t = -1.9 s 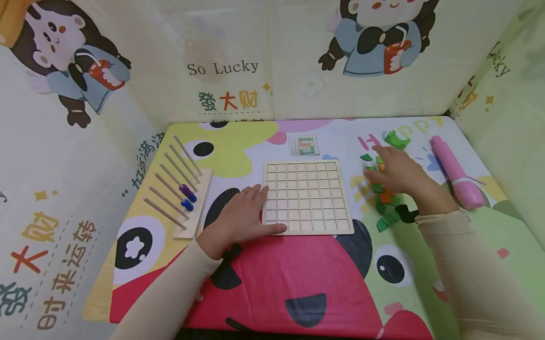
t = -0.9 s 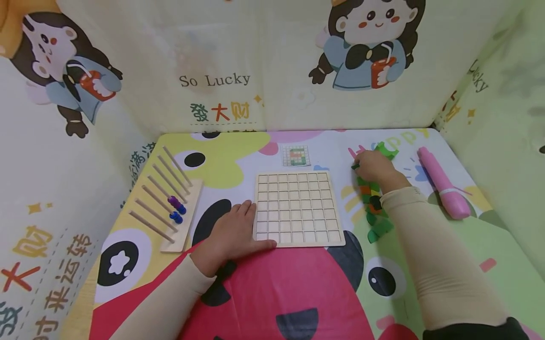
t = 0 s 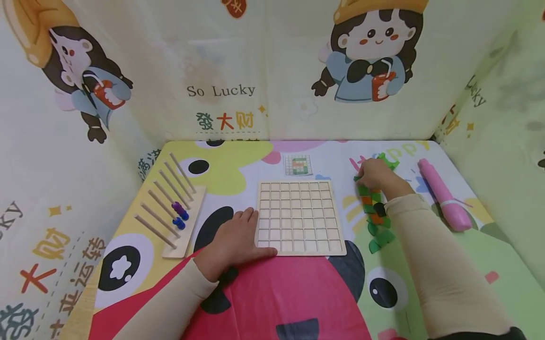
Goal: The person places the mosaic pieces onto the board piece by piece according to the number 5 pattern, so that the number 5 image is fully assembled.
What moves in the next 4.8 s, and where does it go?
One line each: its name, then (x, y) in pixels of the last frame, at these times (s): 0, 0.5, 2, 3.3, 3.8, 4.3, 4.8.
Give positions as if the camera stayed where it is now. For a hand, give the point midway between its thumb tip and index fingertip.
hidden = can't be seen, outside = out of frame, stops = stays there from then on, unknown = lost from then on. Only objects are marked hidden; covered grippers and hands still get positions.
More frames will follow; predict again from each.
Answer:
dark green quarter-circle tile: (357, 178) (334, 179) (284, 196) stops
right hand: (361, 181) (336, 177) (284, 196) (291, 193) (343, 182) (383, 191) (379, 194)

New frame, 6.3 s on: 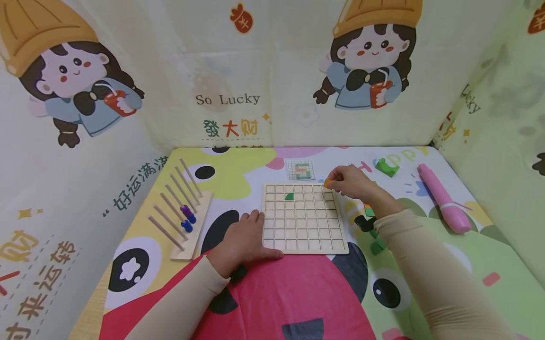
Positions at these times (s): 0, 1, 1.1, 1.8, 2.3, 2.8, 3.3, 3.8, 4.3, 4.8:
orange square tile: (328, 184) (289, 203) stops
right hand: (330, 184) (291, 203) (291, 203) (289, 204) (290, 205) (294, 199) (339, 191) (383, 212) (387, 219) (380, 209)

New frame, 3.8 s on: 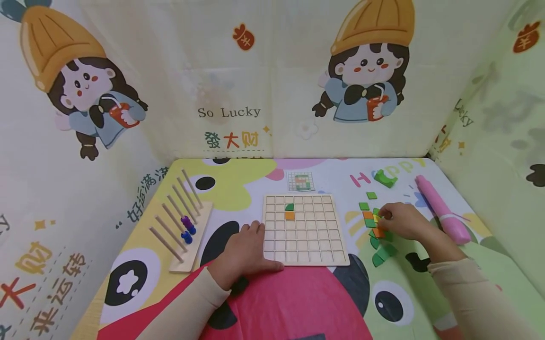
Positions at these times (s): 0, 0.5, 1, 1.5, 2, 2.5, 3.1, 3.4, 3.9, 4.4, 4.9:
orange square tile: (383, 226) (381, 225) (376, 216) (333, 213) (299, 219) (289, 222) stops
right hand: (381, 222) (386, 228) (379, 218) (336, 215) (302, 221) (292, 223) (289, 226) (295, 228) (354, 226) (378, 236) (380, 236)

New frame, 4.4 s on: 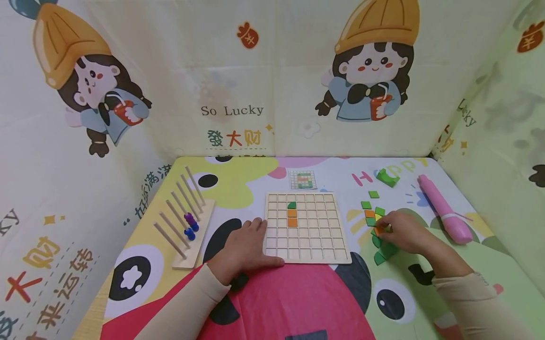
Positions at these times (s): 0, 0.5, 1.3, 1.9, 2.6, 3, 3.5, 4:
orange square tile: (380, 230) (380, 229) (335, 223) (302, 221) stops
right hand: (380, 235) (382, 235) (336, 226) (303, 222) (303, 222) (318, 221) (367, 217) (373, 217)

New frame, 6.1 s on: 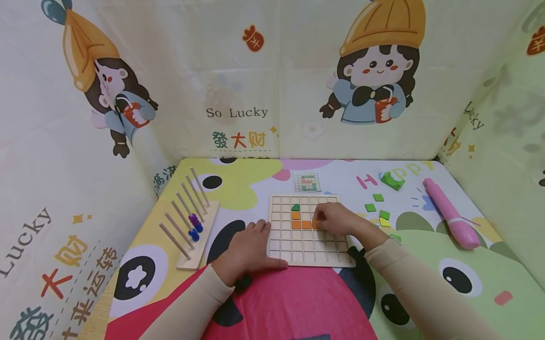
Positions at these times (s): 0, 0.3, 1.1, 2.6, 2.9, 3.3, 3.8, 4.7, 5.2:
light green square tile: (378, 197) (378, 197) (377, 196) (333, 197) (309, 203) (305, 206) stops
right hand: (318, 225) (317, 224) (378, 197) (335, 198) (312, 203) (305, 206) (304, 207) (331, 201) (363, 203)

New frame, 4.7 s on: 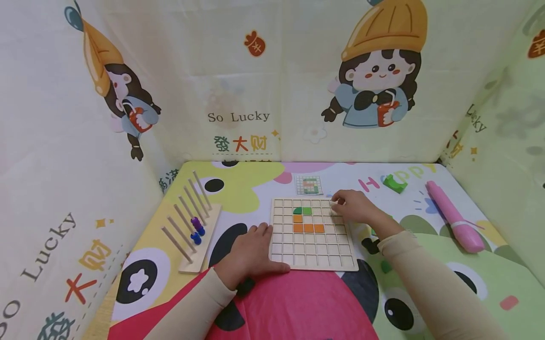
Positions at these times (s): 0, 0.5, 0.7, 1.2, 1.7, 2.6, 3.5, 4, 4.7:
light green square tile: (372, 210) (372, 210) (372, 210) (374, 210) (372, 210) (324, 208) (317, 211) stops
right hand: (334, 205) (365, 206) (371, 209) (377, 212) (376, 211) (327, 208) (317, 210) (323, 208) (378, 215)

